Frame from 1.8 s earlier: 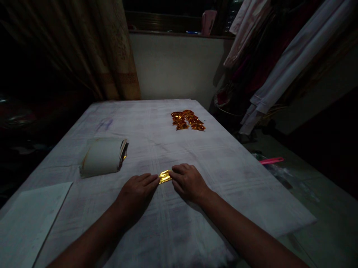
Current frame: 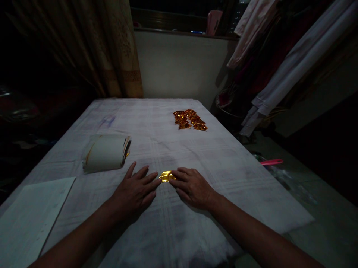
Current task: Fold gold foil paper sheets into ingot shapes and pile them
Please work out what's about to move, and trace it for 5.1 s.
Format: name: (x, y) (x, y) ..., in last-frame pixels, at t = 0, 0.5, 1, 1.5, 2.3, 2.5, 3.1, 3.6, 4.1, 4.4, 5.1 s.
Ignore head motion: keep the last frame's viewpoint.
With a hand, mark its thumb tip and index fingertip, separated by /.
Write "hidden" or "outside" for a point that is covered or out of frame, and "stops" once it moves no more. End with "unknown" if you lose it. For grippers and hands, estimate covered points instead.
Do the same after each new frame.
gold foil paper sheet: (166, 176) (169, 176) (168, 176) (176, 176) (180, 176) (180, 178) (174, 175) (174, 174) (173, 172) stops
left hand: (153, 191)/(162, 181) (168, 193)/(170, 182) (154, 194)/(158, 185) (168, 179)/(169, 175) (170, 174)/(171, 173) (173, 183)/(170, 178) (175, 200)/(182, 191) (171, 193)/(174, 183) (170, 197)/(174, 188) (170, 196)/(175, 186) (171, 197)/(176, 185)
right hand: (176, 189)/(168, 181) (177, 189)/(170, 182) (179, 187)/(172, 181) (183, 187)/(178, 182) (192, 179)/(188, 171) (194, 182)/(186, 173) (185, 184)/(179, 182) (180, 182)/(179, 185) (177, 181)/(176, 181) (176, 179)/(177, 180) (175, 180)/(178, 178)

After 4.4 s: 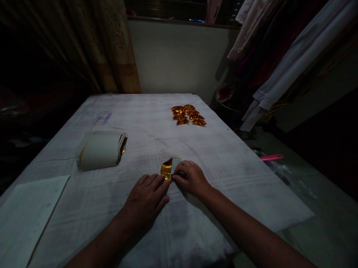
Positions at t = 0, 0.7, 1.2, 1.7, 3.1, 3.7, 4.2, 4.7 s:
left hand: (167, 194)/(172, 183) (168, 194)/(173, 183) (167, 194)/(172, 183) (159, 183)/(164, 178) (172, 184)/(173, 187) (173, 190)/(181, 184) (173, 191)/(179, 180) (173, 190)/(178, 182)
right hand: (173, 176)/(175, 176) (172, 177)/(175, 175) (181, 172)/(180, 172) (191, 174)/(181, 165) (178, 176)/(176, 176) (180, 175)/(179, 177) (178, 174)/(178, 174) (181, 182)/(174, 176)

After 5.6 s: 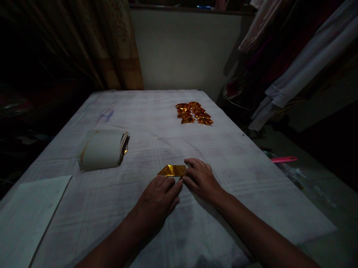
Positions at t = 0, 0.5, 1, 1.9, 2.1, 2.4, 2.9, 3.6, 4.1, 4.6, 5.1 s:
gold foil paper sheet: (175, 172) (174, 173) (174, 173) (172, 174) (171, 175) (169, 180) (169, 183) (168, 182) (168, 181) (169, 178) (172, 177)
left hand: (177, 195)/(184, 184) (177, 196)/(182, 186) (177, 196)/(182, 186) (173, 196)/(177, 196) (172, 197)/(178, 196) (158, 189)/(163, 183) (159, 191)/(163, 189) (156, 187)/(157, 181) (158, 188)/(157, 190) (160, 180)/(156, 184) (165, 184)/(169, 178)
right hand: (184, 177)/(184, 177) (184, 176)/(184, 176) (183, 176)/(184, 175) (183, 175)/(181, 170) (180, 180)/(177, 171) (180, 179)/(176, 173) (179, 190)/(174, 184) (178, 184)/(174, 182) (179, 181)/(177, 182) (178, 176)/(179, 178) (179, 175)/(175, 174)

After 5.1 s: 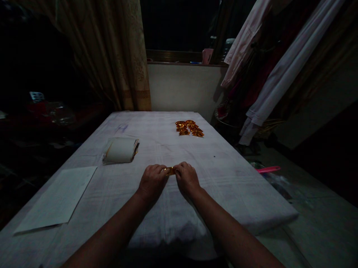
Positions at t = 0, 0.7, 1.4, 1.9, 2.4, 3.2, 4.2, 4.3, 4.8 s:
gold foil paper sheet: (170, 171) (169, 170) (169, 170) (167, 170) (162, 172) (174, 170) (165, 168) (164, 169) (168, 171)
left hand: (165, 174)/(168, 171) (169, 184)/(171, 171) (168, 183)/(170, 170) (159, 186)/(162, 171) (161, 181)/(163, 173) (174, 181)/(174, 170) (158, 174)/(161, 169) (158, 172)/(161, 170) (159, 166)/(162, 168)
right hand: (176, 170)/(173, 170) (169, 179)/(169, 167) (168, 179)/(169, 167) (168, 179)/(170, 166) (161, 184)/(161, 169) (173, 179)/(175, 166) (168, 178)/(167, 167) (169, 178)/(167, 168) (176, 166)/(174, 165)

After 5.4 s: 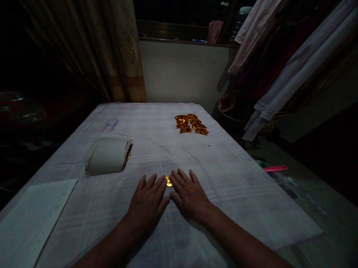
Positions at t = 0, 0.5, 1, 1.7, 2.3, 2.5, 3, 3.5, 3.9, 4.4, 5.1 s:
gold foil paper sheet: (168, 181) (171, 180) (170, 180) (172, 180) (172, 179) (170, 175) (168, 172) (166, 172) (167, 169) (165, 170) (165, 171)
left hand: (168, 197)/(169, 182) (180, 199)/(179, 181) (164, 198)/(165, 182) (164, 184)/(164, 185) (164, 183)/(162, 184) (163, 181)/(162, 181) (163, 175)/(162, 176) (159, 172)/(160, 171) (159, 172)/(161, 168) (155, 172)/(157, 168) (156, 173)/(158, 171)
right hand: (171, 192)/(168, 177) (176, 190)/(175, 175) (176, 189)/(175, 173) (183, 193)/(178, 177) (177, 170)/(177, 171) (175, 175)/(176, 176) (175, 170)/(172, 171) (173, 170)/(170, 169) (174, 169)/(169, 168) (174, 171)/(168, 168) (175, 172)/(170, 172)

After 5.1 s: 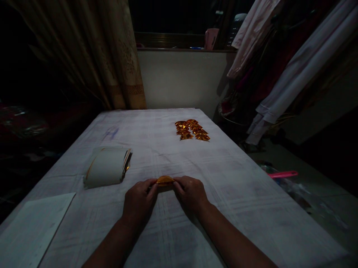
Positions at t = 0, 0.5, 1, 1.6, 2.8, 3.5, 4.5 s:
right hand: (175, 183)/(171, 183) (175, 183)/(170, 182) (173, 184)/(169, 183) (173, 182)/(170, 182) (173, 183)/(170, 184) (173, 184)/(171, 187) (173, 186)/(175, 191)

